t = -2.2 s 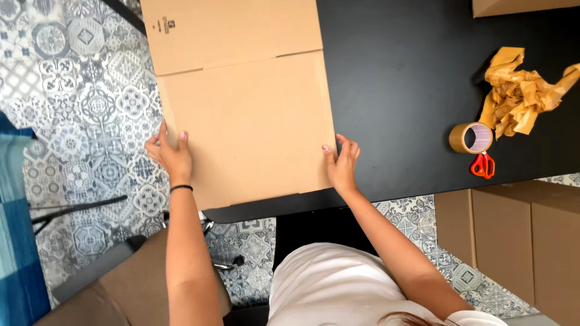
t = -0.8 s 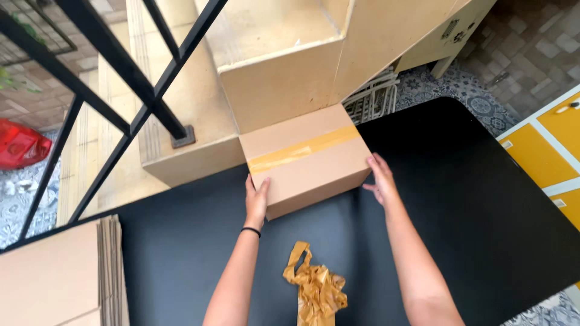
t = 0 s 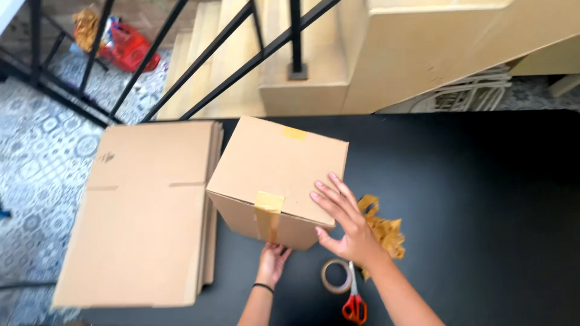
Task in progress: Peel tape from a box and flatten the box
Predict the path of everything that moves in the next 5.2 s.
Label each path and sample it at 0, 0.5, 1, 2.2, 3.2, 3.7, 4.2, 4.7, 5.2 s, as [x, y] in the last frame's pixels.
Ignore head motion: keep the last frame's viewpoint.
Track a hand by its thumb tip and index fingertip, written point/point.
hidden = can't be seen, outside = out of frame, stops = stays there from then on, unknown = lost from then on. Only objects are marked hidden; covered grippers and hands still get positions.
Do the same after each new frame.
small brown cardboard box: [277, 181] [249, 221] [238, 226] [248, 220] [265, 202] [266, 216] [261, 233] stops
strip of brown packing tape: [268, 214] [227, 275] [207, 285] [223, 308] [280, 270] [270, 290] [264, 298] outside outside
strip of brown packing tape: [294, 133] [242, 186] [233, 183] [233, 183] [233, 183] hidden hidden hidden hidden
left hand: [284, 246]/[278, 235] [270, 289]/[279, 283] [180, 287]/[178, 269] [204, 273]/[199, 259] [217, 268]/[198, 243] [203, 254]/[194, 242] [226, 269]/[223, 254] outside/[241, 287] outside/[244, 290]
right hand: [316, 225]/[313, 197] [274, 281]/[257, 257] [240, 270]/[231, 254] outside [310, 247]/[322, 241] [286, 262]/[298, 243] [288, 273]/[283, 263] [252, 316]/[247, 315] outside/[235, 325]

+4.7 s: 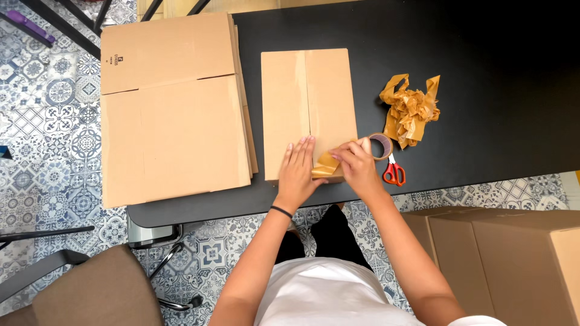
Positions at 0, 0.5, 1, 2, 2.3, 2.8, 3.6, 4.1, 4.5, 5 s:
small brown cardboard box: [308, 115] [310, 112] [310, 111] [308, 113] [308, 113] [316, 73] [315, 84] [319, 81] [315, 88] [316, 93]
strip of brown packing tape: [327, 164] [315, 175] [338, 207] hidden hidden hidden hidden hidden hidden hidden
strip of brown packing tape: hidden hidden hidden hidden hidden [318, 6] [312, 123] [328, 125] [328, 125] [324, 128]
left hand: [327, 185]/[314, 139] [309, 182]/[317, 142] [308, 184]/[319, 145] [299, 120]/[291, 100] [250, 90]/[257, 104] [218, 68]/[234, 55] [279, 151]/[260, 131] [284, 148]/[261, 117] [297, 136]/[298, 113] [296, 138]/[297, 116]
right hand: [335, 154]/[329, 154] [320, 176]/[316, 170] [338, 205]/[338, 196] [424, 120]/[455, 119] [367, 98]/[364, 103] [369, 72]/[356, 69] [353, 141]/[367, 110] [378, 102]/[379, 91] [339, 111]/[338, 113] [336, 116]/[336, 118]

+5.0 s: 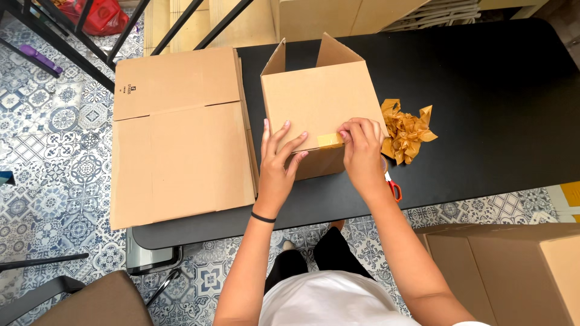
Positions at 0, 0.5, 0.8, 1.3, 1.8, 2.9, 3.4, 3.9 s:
strip of brown packing tape: [329, 144] [330, 145] [330, 144] [328, 144] [327, 143] [331, 161] [320, 204] [326, 187]
left hand: [307, 151]/[308, 132] [307, 154]/[308, 135] [307, 154]/[308, 136] [309, 154]/[310, 136] [310, 151]/[309, 133] [319, 154]/[309, 136] [317, 148]/[307, 132] [333, 203]/[340, 193]
right hand: [342, 131]/[341, 134] [342, 136]/[342, 140] [348, 134]/[344, 135] [343, 136]/[340, 140] [339, 133]/[336, 136] [340, 170]/[340, 169] [333, 237]/[332, 238] [350, 200]/[340, 192]

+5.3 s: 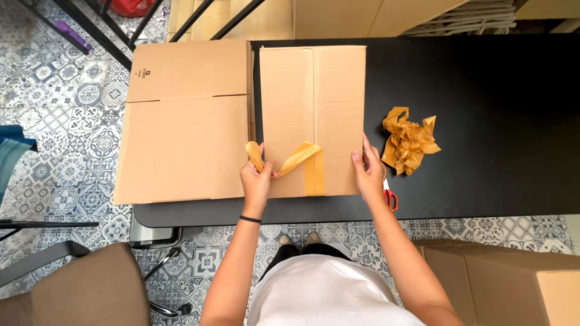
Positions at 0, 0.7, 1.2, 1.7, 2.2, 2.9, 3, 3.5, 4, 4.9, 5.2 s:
small brown cardboard box: [313, 121] [306, 129] [305, 131] [303, 136] [302, 137] [304, 136] [306, 134] [306, 134] [306, 134] [294, 129] [285, 132]
strip of brown packing tape: [297, 160] [311, 166] [307, 204] [306, 203] [306, 203] [325, 220] [319, 228] [322, 200] hidden hidden hidden
left hand: [271, 163]/[262, 146] [313, 183]/[321, 181] [306, 228]/[295, 221] [301, 227]/[305, 240] [301, 230]/[304, 230] [322, 241]/[314, 230] [324, 239]/[312, 234] [311, 193]/[322, 188] [310, 189]/[321, 168] [259, 169]/[256, 169] [248, 174]/[244, 173]
right hand: [357, 153]/[366, 135] [343, 150]/[341, 134] [344, 154]/[340, 134] [339, 152]/[335, 135] [342, 152]/[339, 134] [341, 150]/[340, 134] [342, 149]/[344, 135] [332, 201]/[330, 195] [402, 168]/[396, 168] [414, 145]/[422, 131] [404, 133]/[437, 126]

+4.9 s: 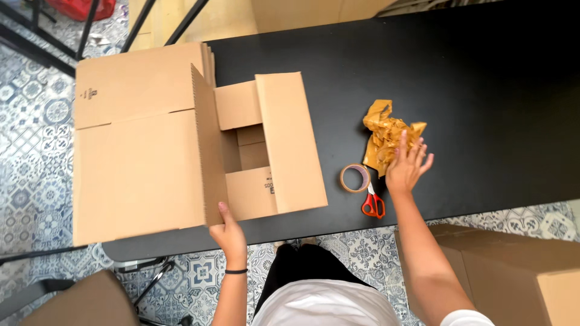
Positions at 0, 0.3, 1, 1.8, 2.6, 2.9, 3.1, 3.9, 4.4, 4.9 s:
small brown cardboard box: [258, 148] [252, 149] [272, 146] [268, 144] [285, 135] [291, 134] [289, 130] [251, 154] [284, 163] [304, 136]
left hand: [221, 202]/[220, 199] [211, 204]/[210, 201] [212, 210]/[211, 183] [249, 208]/[250, 204] [245, 68]/[253, 60] [195, 42]/[219, 32] [177, 20]/[196, 26] [198, 228]/[203, 230] [167, 228]/[146, 219] [271, 232]/[252, 226]
right hand: [398, 149]/[405, 133] [382, 144]/[418, 133] [340, 190]/[336, 196] [304, 192]/[319, 186] [333, 194]/[338, 182] [354, 202]/[370, 224] [355, 195]/[367, 217] [367, 197]/[376, 177] [393, 186]/[360, 166] [275, 178]/[278, 155]

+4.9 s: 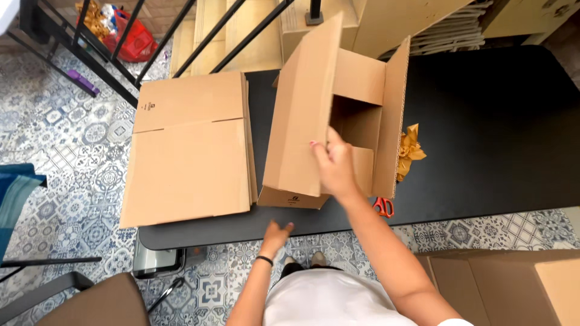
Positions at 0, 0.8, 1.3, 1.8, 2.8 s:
small brown cardboard box: [331, 122] [281, 137] [290, 136] [285, 143] [315, 125]
left hand: [293, 222]/[275, 221] [242, 189]/[241, 180] [250, 174]/[242, 171] [259, 183]/[259, 176] [255, 194]/[255, 183]
right hand: [313, 143]/[315, 128] [288, 183]/[287, 150] [312, 201]/[316, 204] [266, 141]/[279, 140] [322, 49]/[335, 38]

